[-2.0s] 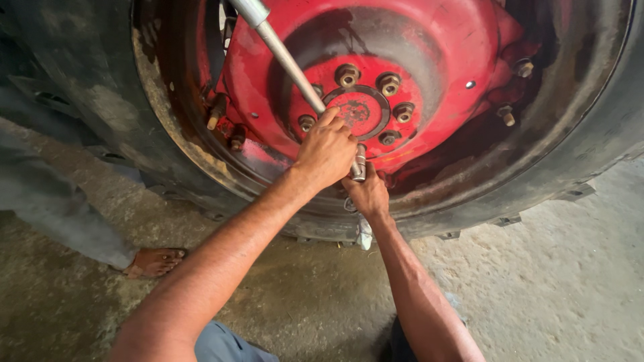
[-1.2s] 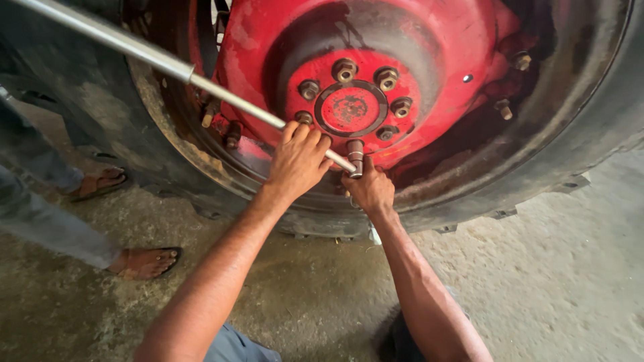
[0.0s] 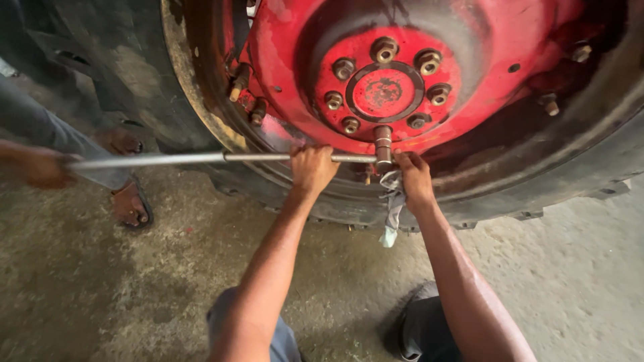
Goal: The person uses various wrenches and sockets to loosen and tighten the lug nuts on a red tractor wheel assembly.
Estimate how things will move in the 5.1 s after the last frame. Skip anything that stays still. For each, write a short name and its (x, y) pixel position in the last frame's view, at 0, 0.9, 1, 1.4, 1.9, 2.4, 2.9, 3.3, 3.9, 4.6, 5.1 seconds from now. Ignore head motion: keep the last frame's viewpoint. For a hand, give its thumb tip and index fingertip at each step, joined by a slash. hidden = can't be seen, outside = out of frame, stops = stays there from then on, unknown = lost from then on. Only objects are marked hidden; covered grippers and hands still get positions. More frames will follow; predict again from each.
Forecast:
T-handle socket wrench: (312, 157) (333, 177) (332, 178) (358, 175) (400, 161) (406, 170) (379, 149) (364, 155) (355, 186) (44, 170) (10, 176)
patterned cloth rag: (391, 208) (396, 206) (399, 207) (423, 199) (443, 179) (312, 191) (420, 264) (364, 184) (342, 222) (114, 260) (106, 262)
left hand: (337, 156)/(331, 155) (333, 186)/(329, 173) (319, 192)/(314, 180) (346, 182)/(340, 173) (346, 169)/(339, 168) (449, 148)/(480, 149) (350, 105)/(380, 89) (311, 125)/(364, 106) (241, 178)/(250, 169) (105, 230)/(92, 218) (96, 234)/(85, 225)
right hand: (397, 152)/(393, 157) (406, 148)/(403, 155) (406, 147)/(402, 154) (462, 147)/(456, 149) (483, 136)/(482, 135) (323, 164)/(307, 135) (402, 199)/(388, 208) (397, 151)/(372, 144) (360, 160)/(350, 156) outside/(2, 176) outside

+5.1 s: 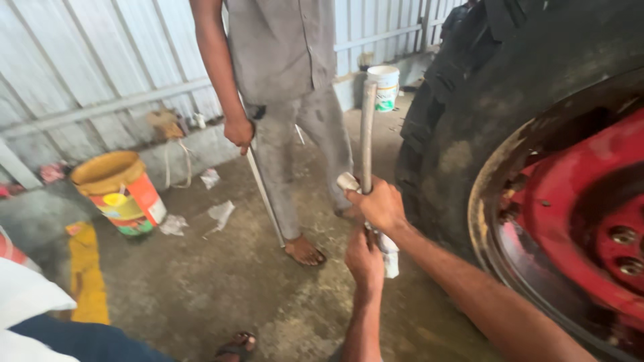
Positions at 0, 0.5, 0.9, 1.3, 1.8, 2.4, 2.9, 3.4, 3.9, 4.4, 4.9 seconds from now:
T-handle socket wrench: (365, 176) (376, 181) (384, 181) (394, 171) (390, 129) hidden hidden hidden hidden hidden hidden
patterned cloth rag: (388, 252) (388, 251) (387, 250) (401, 253) (527, 326) outside (462, 353) (438, 338) (443, 316) outside outside
steel lug nut: (622, 235) (622, 235) (622, 235) (622, 235) (622, 235) (622, 235) (622, 235) (622, 235) (622, 235) outside outside
left hand: (370, 230)/(365, 221) (372, 231)/(366, 217) (373, 230)/(368, 219) (380, 231)/(373, 223) (381, 198)/(371, 197) (510, 309)/(509, 288) outside outside (357, 331)/(350, 334) outside/(615, 232) (640, 247)/(604, 245)
right hand: (348, 194)/(356, 182) (355, 192)/(368, 178) (365, 188)/(376, 177) (376, 179)/(388, 178) (539, 252)/(534, 264) (554, 321)/(542, 315) (463, 324)/(457, 329) (433, 308)/(431, 316) (449, 295)/(437, 290) outside (629, 352)/(615, 343)

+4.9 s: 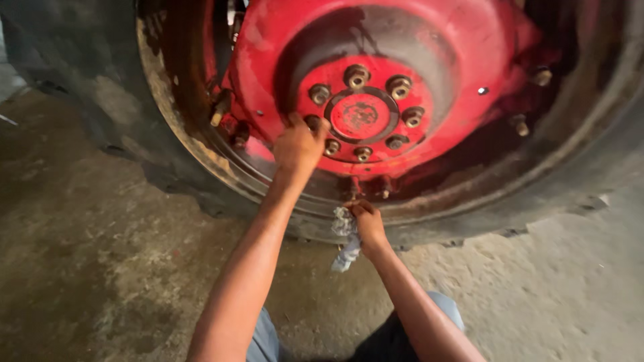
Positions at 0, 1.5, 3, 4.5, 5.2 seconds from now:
patterned cloth rag: (345, 237) (359, 238) (348, 261) stops
steel lug nut: (331, 147) (319, 142) (327, 162) (342, 166) (370, 180)
left hand: (320, 123)/(305, 133) (308, 140)/(329, 155) (323, 149)/(324, 150) (343, 148)/(347, 147) (359, 144)/(373, 159)
right hand: (354, 207)/(345, 207) (369, 207)/(360, 202) (386, 151)/(361, 151) (360, 145)/(374, 149) (385, 185)/(382, 187)

